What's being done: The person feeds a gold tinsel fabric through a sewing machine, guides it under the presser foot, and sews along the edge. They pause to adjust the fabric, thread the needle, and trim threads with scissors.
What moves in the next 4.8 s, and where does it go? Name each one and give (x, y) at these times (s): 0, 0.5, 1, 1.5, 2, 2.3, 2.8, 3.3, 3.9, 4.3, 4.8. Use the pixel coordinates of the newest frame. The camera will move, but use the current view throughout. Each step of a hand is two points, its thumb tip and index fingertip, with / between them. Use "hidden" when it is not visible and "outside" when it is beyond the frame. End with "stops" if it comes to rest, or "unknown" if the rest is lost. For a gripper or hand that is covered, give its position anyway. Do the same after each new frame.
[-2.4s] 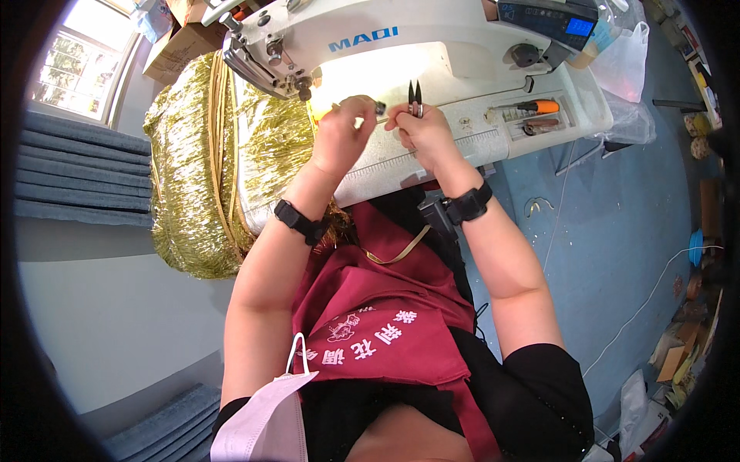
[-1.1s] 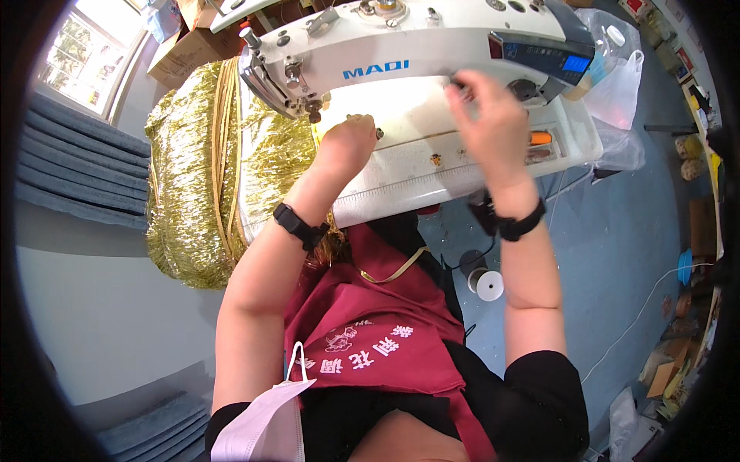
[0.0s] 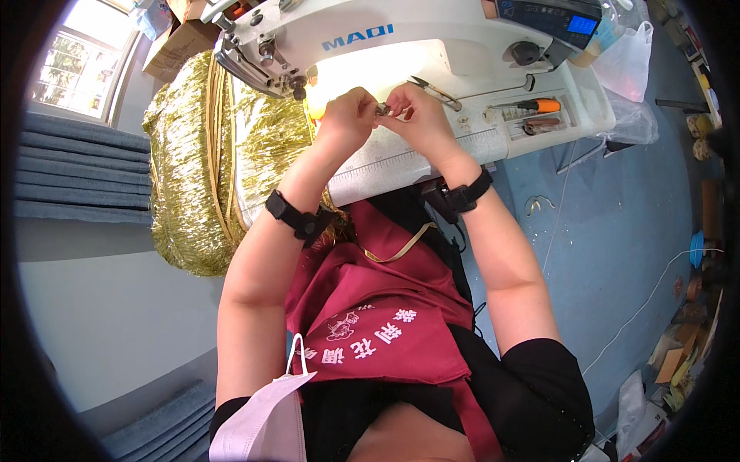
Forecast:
empty dark metal bobbin: (382, 110) (379, 115) (382, 120) (383, 122) (383, 118) (380, 118) (377, 112) (370, 102) (378, 102) (365, 103) (411, 90)
left hand: (373, 107)/(371, 109) (374, 109)/(371, 115) (376, 111)/(377, 117) (381, 114)/(379, 120) (378, 111)/(379, 116) (375, 112)/(375, 118) (370, 112)/(366, 112) (364, 97)/(359, 98) (366, 105)/(359, 105) (358, 110)/(352, 109) (399, 95)/(401, 91)
right hand: (378, 121)/(391, 108) (385, 125)/(389, 113) (385, 129)/(392, 117) (380, 132)/(393, 121) (382, 130)/(393, 118) (383, 129)/(391, 120) (378, 125)/(398, 112) (397, 110)/(404, 110) (393, 113)/(401, 111) (392, 115)/(398, 103) outside

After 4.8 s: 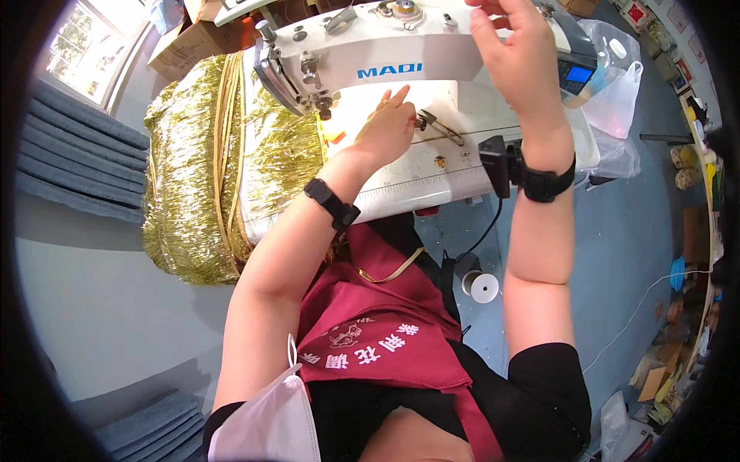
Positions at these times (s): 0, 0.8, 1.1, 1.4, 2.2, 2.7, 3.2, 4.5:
empty dark metal bobbin: (420, 122) (428, 184) (429, 172) (403, 129) (381, 143) stops
silver bobbin case: hidden hidden hidden hidden (400, 168) (394, 186) (394, 200) (384, 197)
bobbin wound with gold thread: hidden hidden hidden (491, 115) (445, 155) (407, 182) hidden hidden
left hand: (407, 125)/(409, 122) (415, 186)/(420, 181) (415, 173)/(423, 163) (391, 131)/(395, 128) (395, 177)/(392, 177) (388, 193)/(387, 191) (380, 197)/(392, 193) (370, 196)/(382, 180)
right hand: (473, 17)/(471, 5) outside (483, 26)/(483, 22) (484, 123)/(487, 114) (462, 159)/(432, 148) (404, 191)/(402, 171) (394, 209)/(386, 187) (420, 204)/(424, 196)

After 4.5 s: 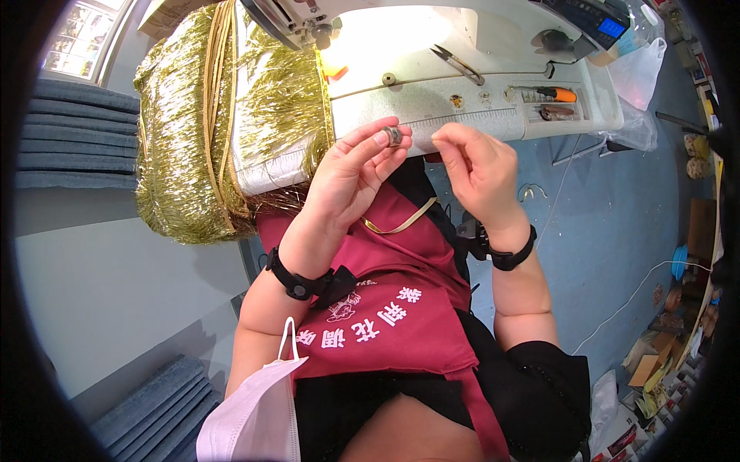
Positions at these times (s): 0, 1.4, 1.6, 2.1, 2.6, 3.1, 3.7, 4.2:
silver bobbin case: (392, 136) (409, 167) (409, 164) (388, 144) (365, 156) (334, 197) (287, 216) hidden
left hand: (377, 135)/(391, 118) (390, 164)/(413, 147) (390, 163)/(412, 147) (370, 145)/(381, 129) (376, 164)/(359, 132) (314, 195)/(325, 178) (281, 213)/(286, 204) (281, 135)/(286, 123)
right hand: (435, 145)/(441, 135) (438, 109)/(420, 109) (447, 107)/(427, 108) (409, 199)/(411, 191) (385, 178)/(377, 149) (338, 210)/(322, 181) (300, 234)/(288, 198) (457, 113)/(455, 109)

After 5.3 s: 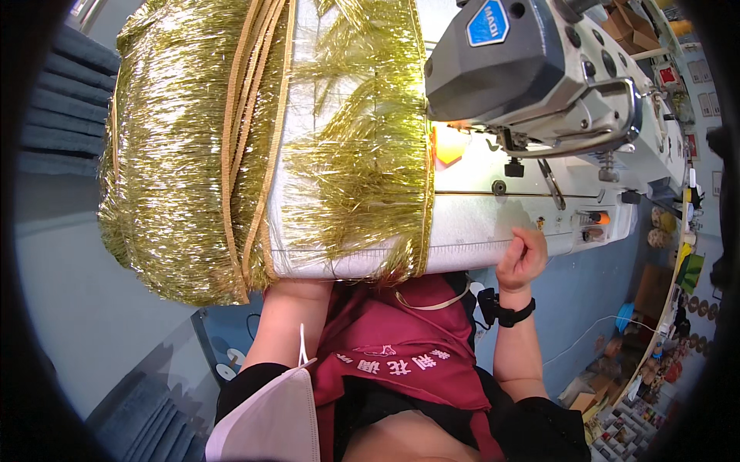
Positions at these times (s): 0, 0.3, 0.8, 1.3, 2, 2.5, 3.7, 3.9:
empty dark metal bobbin: (498, 187) (498, 187) (498, 187) (498, 187) (499, 187) (502, 217) (544, 335) (541, 334)
right hand: (514, 236)/(512, 231) (514, 238)/(512, 232) (518, 241)/(513, 236) (516, 240)/(513, 236) (495, 199)/(506, 182) (485, 217)/(500, 203) (664, 114)/(662, 112) (667, 116)/(667, 114)

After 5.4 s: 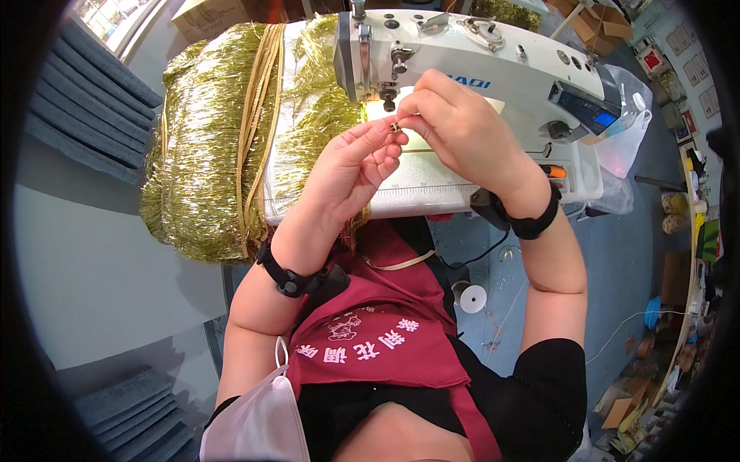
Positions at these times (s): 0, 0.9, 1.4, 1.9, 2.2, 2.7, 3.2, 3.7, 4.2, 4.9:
empty dark metal bobbin: (394, 127) (412, 136) (410, 140) (421, 123) (434, 111) (433, 111) (439, 119) (427, 129) (421, 142) (419, 145)
left hand: (375, 123)/(397, 119) (407, 149)/(401, 128) (396, 143)/(398, 136) (407, 129)/(404, 123) (420, 117)/(422, 108) (419, 114)/(422, 107) (424, 119)/(426, 112) (426, 139)/(410, 116) (419, 149)/(410, 134) (414, 151)/(416, 145)
right hand: (410, 125)/(412, 115) (422, 134)/(429, 124) (419, 136)/(425, 128) (430, 129)/(432, 117) (424, 144)/(430, 138) (445, 123)/(447, 112) (454, 127)/(452, 111) (450, 140)/(447, 122) (448, 158)/(435, 132) (444, 163)/(442, 148)

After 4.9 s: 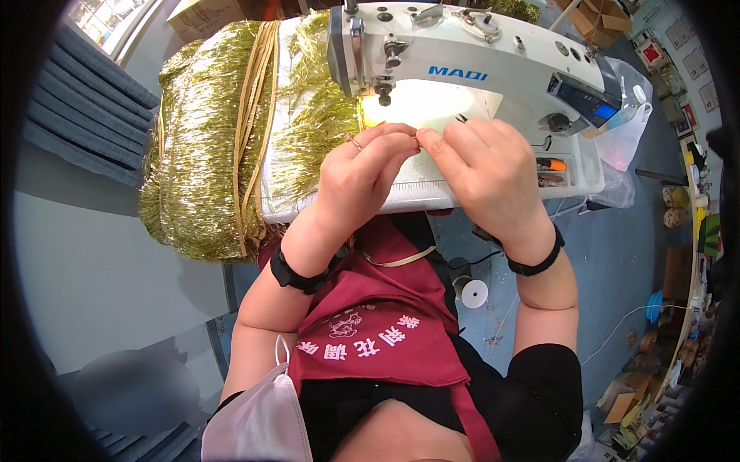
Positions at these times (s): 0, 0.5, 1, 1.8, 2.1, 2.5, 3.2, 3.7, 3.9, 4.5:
empty dark metal bobbin: (415, 139) (414, 141) (442, 136) (460, 141) (456, 128) (469, 125) (487, 115) (502, 111) (515, 130) (516, 103)
left hand: (409, 145)/(411, 140) (406, 148)/(410, 140) (431, 144)/(440, 134) (446, 145)/(456, 141) (446, 137)/(451, 132) (456, 130)/(464, 126) (473, 117)/(481, 113) (487, 109)/(495, 109) (499, 126)/(508, 124) (503, 98)/(508, 95)
right hand: (440, 158)/(438, 142) (440, 145)/(437, 136) (446, 128)/(449, 124) (465, 133)/(468, 128) (476, 142)/(477, 136) (483, 129)/(486, 125) (503, 121)/(506, 117) (517, 119)/(518, 117) (514, 115)/(515, 111) (532, 110)/(535, 102)

